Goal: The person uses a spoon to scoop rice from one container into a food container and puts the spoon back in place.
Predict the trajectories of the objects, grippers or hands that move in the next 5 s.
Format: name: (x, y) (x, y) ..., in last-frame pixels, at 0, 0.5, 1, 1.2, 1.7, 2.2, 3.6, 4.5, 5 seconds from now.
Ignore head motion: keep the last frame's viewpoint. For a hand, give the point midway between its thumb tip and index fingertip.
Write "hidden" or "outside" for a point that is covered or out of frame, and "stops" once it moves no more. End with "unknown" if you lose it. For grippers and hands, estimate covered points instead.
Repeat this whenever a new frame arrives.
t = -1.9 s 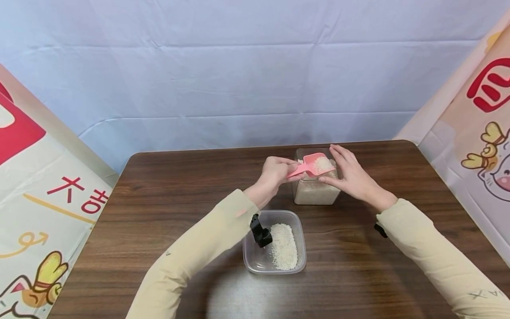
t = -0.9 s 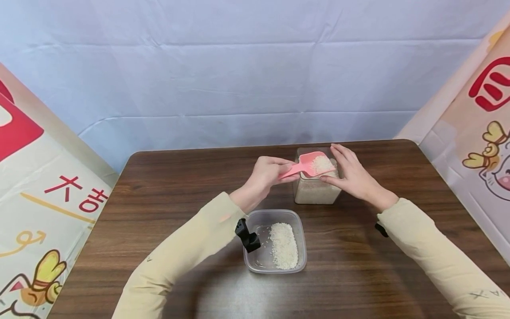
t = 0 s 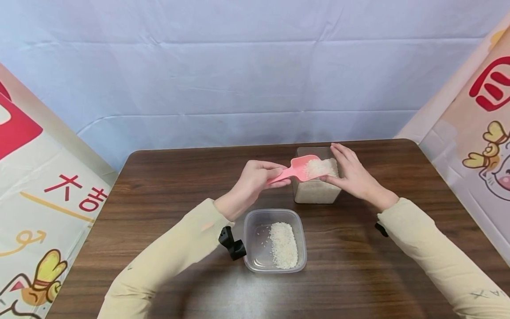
pink plastic scoop: (296, 169) (291, 173) (285, 178) (282, 179) (273, 185) (265, 191) (251, 212) (247, 222) (248, 224)
left hand: (290, 170) (285, 175) (279, 179) (275, 180) (265, 185) (256, 192) (243, 207) (240, 217) (242, 218)

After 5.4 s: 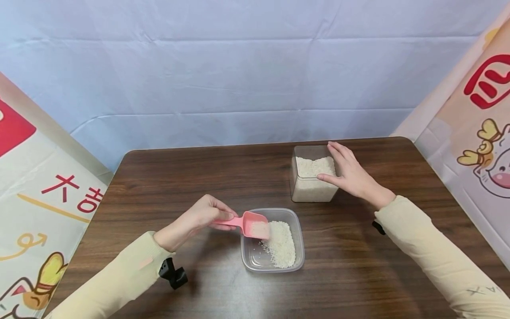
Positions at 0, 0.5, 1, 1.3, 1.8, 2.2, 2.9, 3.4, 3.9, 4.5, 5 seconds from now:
pink plastic scoop: (246, 223) (249, 224) (249, 223) (250, 220) (252, 216) (255, 212) (261, 203) (265, 196) (267, 187) (270, 177) (269, 154)
left hand: (241, 218) (245, 218) (246, 217) (247, 215) (249, 210) (251, 206) (256, 198) (258, 192) (261, 186) (263, 175) (263, 153)

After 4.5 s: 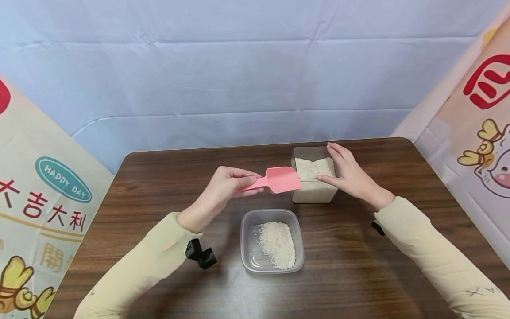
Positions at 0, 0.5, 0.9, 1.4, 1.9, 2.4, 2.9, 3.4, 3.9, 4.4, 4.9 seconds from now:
pink plastic scoop: (271, 180) (269, 157) (277, 158) (284, 155) (289, 152) (293, 151) (297, 151) (300, 152) (301, 156) (301, 159) (300, 162)
left hand: (263, 178) (263, 155) (271, 157) (278, 155) (283, 152) (288, 151) (295, 149) (298, 151) (299, 154) (298, 156) (298, 158)

